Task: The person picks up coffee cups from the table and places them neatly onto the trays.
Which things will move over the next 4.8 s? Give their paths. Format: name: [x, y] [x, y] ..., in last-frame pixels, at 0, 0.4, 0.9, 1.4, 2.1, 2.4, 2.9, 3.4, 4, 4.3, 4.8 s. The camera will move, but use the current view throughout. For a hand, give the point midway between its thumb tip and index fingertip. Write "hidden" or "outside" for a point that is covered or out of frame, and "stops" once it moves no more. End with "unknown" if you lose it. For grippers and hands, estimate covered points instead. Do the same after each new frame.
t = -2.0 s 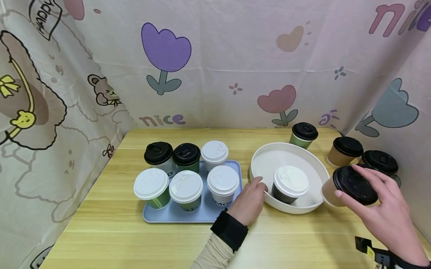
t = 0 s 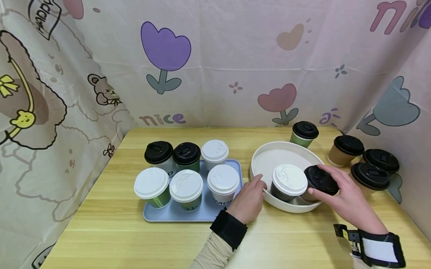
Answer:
brown paper cup with black lid: [319, 184] [317, 184] [317, 185] [317, 185] [317, 185] [317, 185] [317, 185] [317, 185] [317, 185] [317, 185] [310, 188]
black paper cup with white lid: [289, 183] [289, 183] [289, 183] [289, 183] [289, 183] [289, 183] [289, 183] [289, 183] [289, 183] [289, 183] [279, 178]
left hand: [261, 192] [261, 192] [261, 193] [262, 193] [263, 194] [263, 194] [264, 195] [264, 195] [268, 197] [269, 197] [264, 189]
right hand: [313, 177] [308, 179] [316, 180] [365, 176] [369, 171] [366, 173] [365, 174] unknown

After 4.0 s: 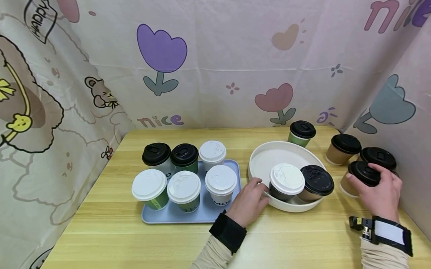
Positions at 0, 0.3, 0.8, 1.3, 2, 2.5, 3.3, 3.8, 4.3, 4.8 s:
brown paper cup with black lid: [315, 184] [315, 184] [308, 187] [303, 187] stops
brown paper cup with black lid: [360, 179] [360, 178] [360, 178] [360, 178] [354, 166] [336, 168] [325, 168] [322, 170] stops
black paper cup with white lid: [286, 182] [286, 182] [277, 178] [273, 173] stops
left hand: [266, 197] [267, 197] [262, 188] [258, 183] stops
right hand: [362, 172] [362, 172] [362, 172] [362, 172] [358, 163] [339, 169] [326, 170] [322, 171] stops

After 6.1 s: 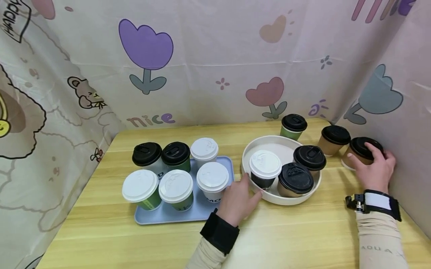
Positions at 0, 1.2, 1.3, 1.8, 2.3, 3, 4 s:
brown paper cup with black lid: [295, 181] [291, 181] [287, 181] [271, 176] stops
brown paper cup with black lid: [309, 161] [310, 164] [310, 166] [302, 176] stops
brown paper cup with black lid: [361, 153] [362, 154] [363, 155] [374, 148] [343, 141] [317, 148] [307, 153]
black paper cup with white lid: [265, 168] [262, 165] [260, 164] [256, 151] stops
left hand: [252, 186] [268, 197] [264, 196] [249, 182] stops
right hand: [360, 150] [365, 152] [367, 152] [379, 145] [358, 146] [328, 151] [317, 157]

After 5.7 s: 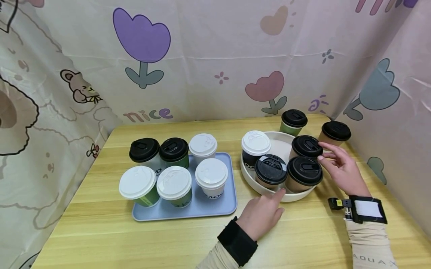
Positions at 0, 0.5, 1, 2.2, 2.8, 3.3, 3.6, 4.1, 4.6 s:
brown paper cup with black lid: [271, 173] [263, 167] [256, 157] stops
brown paper cup with black lid: [304, 175] [295, 177] [282, 177] stops
brown paper cup with black lid: [305, 149] [308, 153] [310, 165] [304, 159] stops
brown paper cup with black lid: [334, 134] [334, 134] [334, 134] [332, 135] [339, 123] [304, 124] [293, 133] [286, 140] [286, 141]
black paper cup with white lid: [255, 147] [257, 140] [264, 133] stops
left hand: [280, 201] [270, 196] [255, 183] stops
right hand: [318, 151] [321, 151] [323, 156] [339, 127] [344, 116] [310, 120] [296, 129] [290, 138] [287, 140]

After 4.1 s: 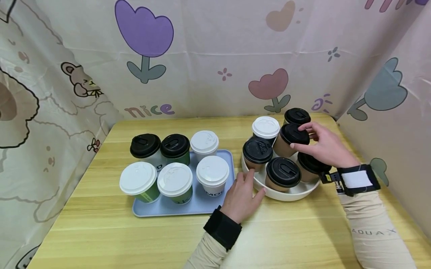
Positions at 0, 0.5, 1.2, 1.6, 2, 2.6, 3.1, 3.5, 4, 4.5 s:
brown paper cup with black lid: [291, 140] [290, 140] [290, 141] [300, 129] [299, 132] [314, 119] [296, 126] [292, 133] [293, 135] [295, 136]
right hand: [293, 137] [290, 139] [291, 138] [302, 124] [300, 125] [319, 116] [296, 122] [294, 127] [295, 130] [298, 132]

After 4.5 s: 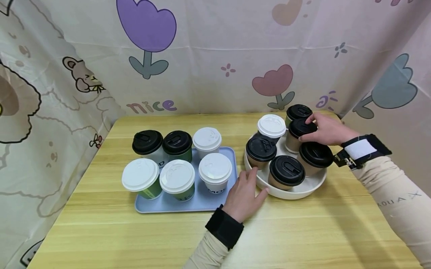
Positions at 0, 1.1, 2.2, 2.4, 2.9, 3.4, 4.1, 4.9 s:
green paper cup with black lid: [298, 113] [298, 113] [298, 113] [293, 113] [292, 113] [305, 98] [298, 132] [291, 137]
left hand: [259, 179] [259, 179] [259, 179] [259, 179] [259, 179] [259, 179] [256, 175] [253, 171]
right hand: [302, 131] [297, 132] [297, 101] [293, 106] [293, 109] [313, 86] [307, 122] [291, 131]

